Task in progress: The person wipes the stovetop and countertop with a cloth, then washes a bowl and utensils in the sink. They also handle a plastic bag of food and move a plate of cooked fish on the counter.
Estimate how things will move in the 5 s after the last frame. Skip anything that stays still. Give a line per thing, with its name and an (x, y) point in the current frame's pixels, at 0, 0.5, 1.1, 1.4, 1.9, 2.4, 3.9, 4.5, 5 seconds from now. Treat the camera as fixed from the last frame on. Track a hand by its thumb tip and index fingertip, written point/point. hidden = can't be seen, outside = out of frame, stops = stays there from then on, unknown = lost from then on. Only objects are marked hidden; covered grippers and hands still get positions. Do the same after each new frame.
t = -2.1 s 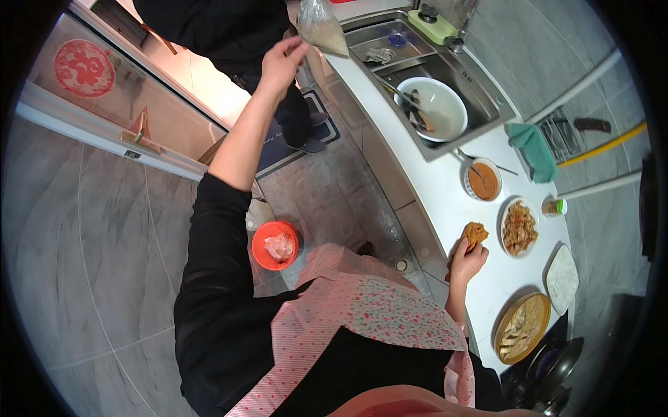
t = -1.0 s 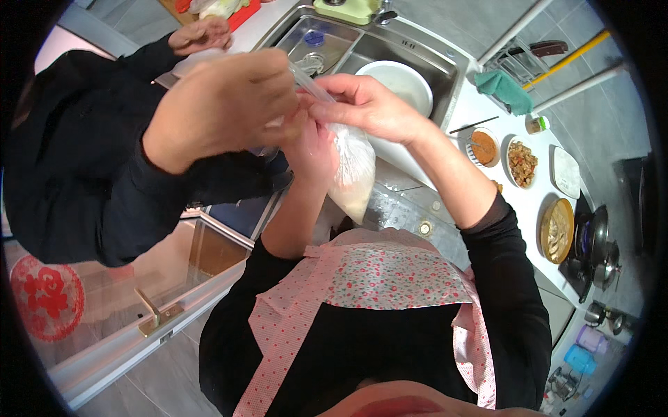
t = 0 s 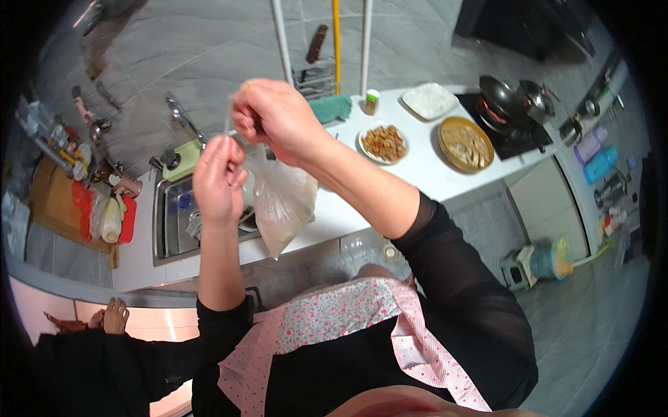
clear plastic bag of food: (283, 203) (336, 176) (427, 81) (439, 76) (433, 88) (433, 89) (427, 92) (424, 92) (440, 97)
left hand: (223, 139)/(229, 156) (320, 55)/(332, 60) (431, 59)/(426, 59) (442, 64)/(436, 64) (434, 81)/(427, 75) (434, 85)/(426, 71) (366, 234)/(343, 231) (384, 240)/(364, 236) (401, 193)/(392, 184)
right hand: (238, 99)/(248, 114) (330, 30)/(330, 32) (436, 1)/(440, 8) (442, 22)/(445, 28) (435, 49)/(433, 52) (438, 62)/(441, 66) (427, 81)/(428, 79) (424, 78)/(422, 68) (437, 109)/(431, 103)

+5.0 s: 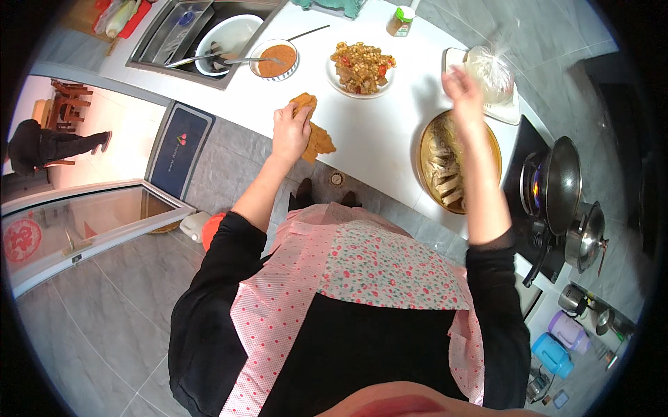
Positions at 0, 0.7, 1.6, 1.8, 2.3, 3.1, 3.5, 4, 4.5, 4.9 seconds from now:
orange cloth: (311, 127) (293, 97) (389, 133) (407, 110) (394, 173) (353, 111) (342, 87) (341, 48) (313, 78) (308, 125)
yellow plate of cooked fish: (455, 162) (455, 162) (455, 162) (455, 162) (452, 155) (456, 160) (435, 151) (423, 142) (418, 139) (379, 106)
white plate of stir-fry: (361, 68) (361, 68) (361, 68) (361, 68) (361, 68) (361, 68) (371, 50) (387, 34) stops
left hand: (308, 122)/(308, 105) (282, 116)/(291, 104) (377, 154)/(394, 147) (400, 132)/(413, 123) (395, 192)/(412, 192) (348, 133)/(363, 117) (348, 93)/(361, 82) (344, 50)/(345, 36) (310, 98)/(316, 80) (319, 150)/(331, 134)
right hand: (442, 75)/(450, 67) (329, 99)/(326, 98) (445, 219)/(439, 214) (465, 209)/(458, 203) (484, 192)/(475, 187) (483, 199)/(476, 194) (462, 193)/(456, 188) (450, 188)/(441, 185) (442, 184)/(435, 179) (406, 152)/(403, 153)

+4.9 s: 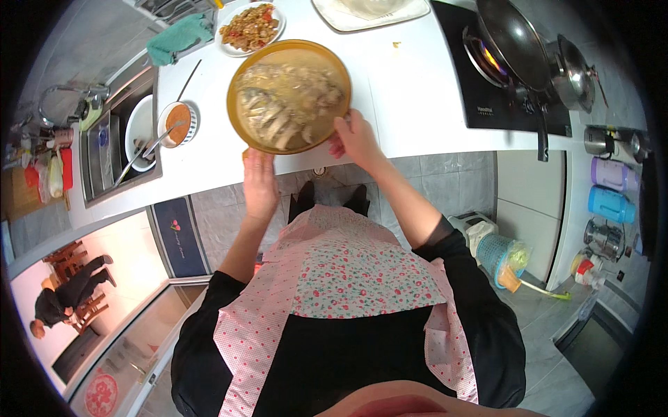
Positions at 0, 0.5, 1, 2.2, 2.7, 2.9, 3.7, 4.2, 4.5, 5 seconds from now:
orange cloth: (248, 155) (380, 69) (397, 45) (441, 105) (433, 107) (431, 97) (462, 104) (469, 138) (395, 150) (443, 90)
yellow plate of cooked fish: (289, 97) (270, 100) stops
left hand: (268, 172)/(267, 151) (378, 78)/(381, 54) (401, 41)/(396, 25) (439, 111)/(433, 103) (434, 117)/(427, 98) (425, 103)/(428, 84) (463, 119)/(462, 101) (471, 156)/(474, 148) (392, 164)/(398, 153) (442, 96)/(446, 92)
right hand: (339, 120)/(339, 122) (406, 149)/(405, 136) (441, 221)/(439, 216) (485, 239)/(483, 232) (489, 233)/(488, 226) (482, 228)/(481, 222) (467, 212)/(466, 205) (469, 230)/(466, 223) (484, 232)/(482, 225) (484, 223)/(483, 216)

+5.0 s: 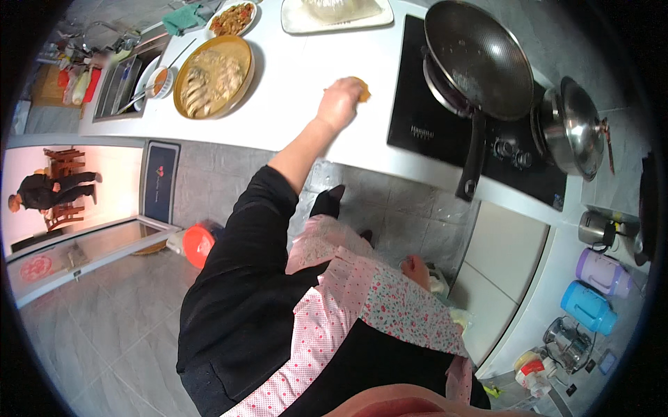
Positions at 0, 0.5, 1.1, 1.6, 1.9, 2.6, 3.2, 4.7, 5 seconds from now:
orange cloth: (359, 90) (367, 37) (421, 20) (403, 80) (427, 127) (290, 148) (163, 119) (146, 63) (149, 64)
striped bowl of sauce with spoon: (160, 82) (160, 82) (160, 82) (160, 82) (160, 82) (160, 82) (160, 82) (147, 65) (150, 69)
left hand: (356, 96)/(362, 92) (386, 44)/(383, 40) (420, 24)/(424, 21) (391, 87)/(407, 82) (443, 152)/(453, 149) (284, 161)/(292, 149) (161, 127)/(163, 116) (149, 61)/(152, 59) (153, 71)/(153, 63)
right hand: (401, 266)/(407, 259) (375, 247)/(385, 240) (370, 249)/(380, 243) (358, 254)/(367, 250) (362, 265)/(371, 260) (397, 299)/(404, 291) (306, 246)/(312, 237) (131, 80)/(137, 75) (135, 83)/(144, 80)

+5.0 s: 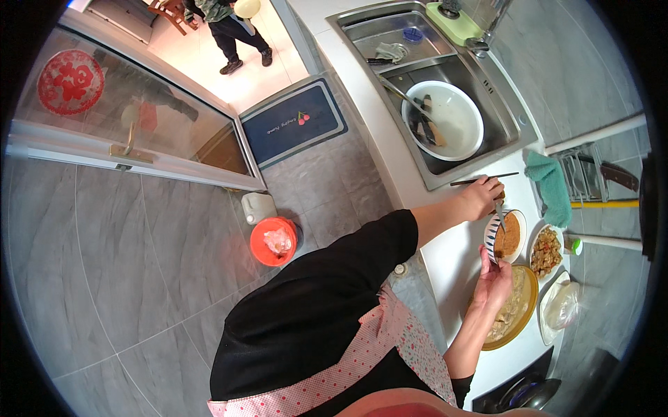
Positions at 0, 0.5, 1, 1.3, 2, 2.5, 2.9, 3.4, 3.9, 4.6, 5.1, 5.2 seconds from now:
orange cloth: (497, 192) (482, 170) (454, 188) (452, 192) (486, 195) (485, 195) (507, 164) (466, 183) (456, 298) (502, 185) (491, 154) (480, 170)
striped bowl of sauce with spoon: (505, 236) (499, 214) (502, 210) (509, 213) stops
brown chopstick: (484, 178) (484, 178) (484, 178) (484, 178) (457, 165) (455, 166) (544, 250) (469, 341) (428, 384) (425, 366) (426, 302) (434, 305)
left hand: (492, 210)/(500, 201) (484, 195)/(483, 185) (454, 214)/(459, 211) (457, 209)/(466, 209) (483, 211)/(489, 199) (479, 211)/(485, 203) (504, 160)/(510, 157) (451, 188)/(466, 192) (442, 301)/(446, 304) (495, 181)/(506, 186) (489, 168)/(493, 161) (473, 180)/(478, 172)
right hand: (500, 261)/(496, 248) (495, 231)/(495, 220) (498, 221)/(497, 215) (505, 222)/(505, 216) (456, 176)/(458, 173) (451, 166)/(455, 163) (565, 255)/(568, 251) (486, 352)/(492, 352) (437, 402)/(443, 404) (439, 378)/(445, 380) (454, 303)/(462, 304) (453, 304)/(460, 306)

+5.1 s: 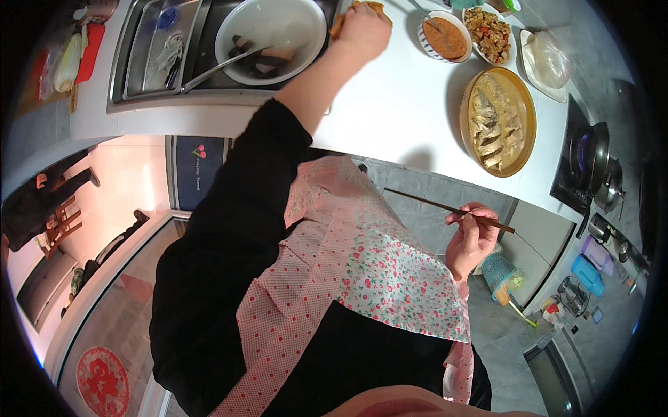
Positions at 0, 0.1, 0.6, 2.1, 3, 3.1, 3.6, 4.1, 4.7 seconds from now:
orange cloth: (362, 15) (370, 41) (191, 166) (91, 85) (437, 121) (430, 119) (441, 117) (435, 105) (478, 157)
brown chopstick: (450, 208) (459, 203) (337, 233) (250, 176) (524, 223) stops
metal spatula: (224, 65) (224, 65) (224, 65) (224, 65) (224, 65) (224, 65) (366, 111) (471, 154) (462, 148)
left hand: (375, 29)/(371, 19) (375, 58)/(370, 44) (194, 182)/(199, 176) (86, 78)/(93, 72) (424, 125)/(419, 120) (421, 113)/(420, 111) (446, 107)/(433, 99) (436, 118)/(433, 106) (476, 159)/(478, 153)
right hand: (475, 210)/(483, 206) (475, 210)/(483, 206) (336, 257)/(338, 252) (174, 137)/(184, 124) (462, 215)/(461, 202) (450, 199)/(444, 192) (403, 157)/(398, 156) (516, 192)/(500, 188) (512, 175)/(486, 171)

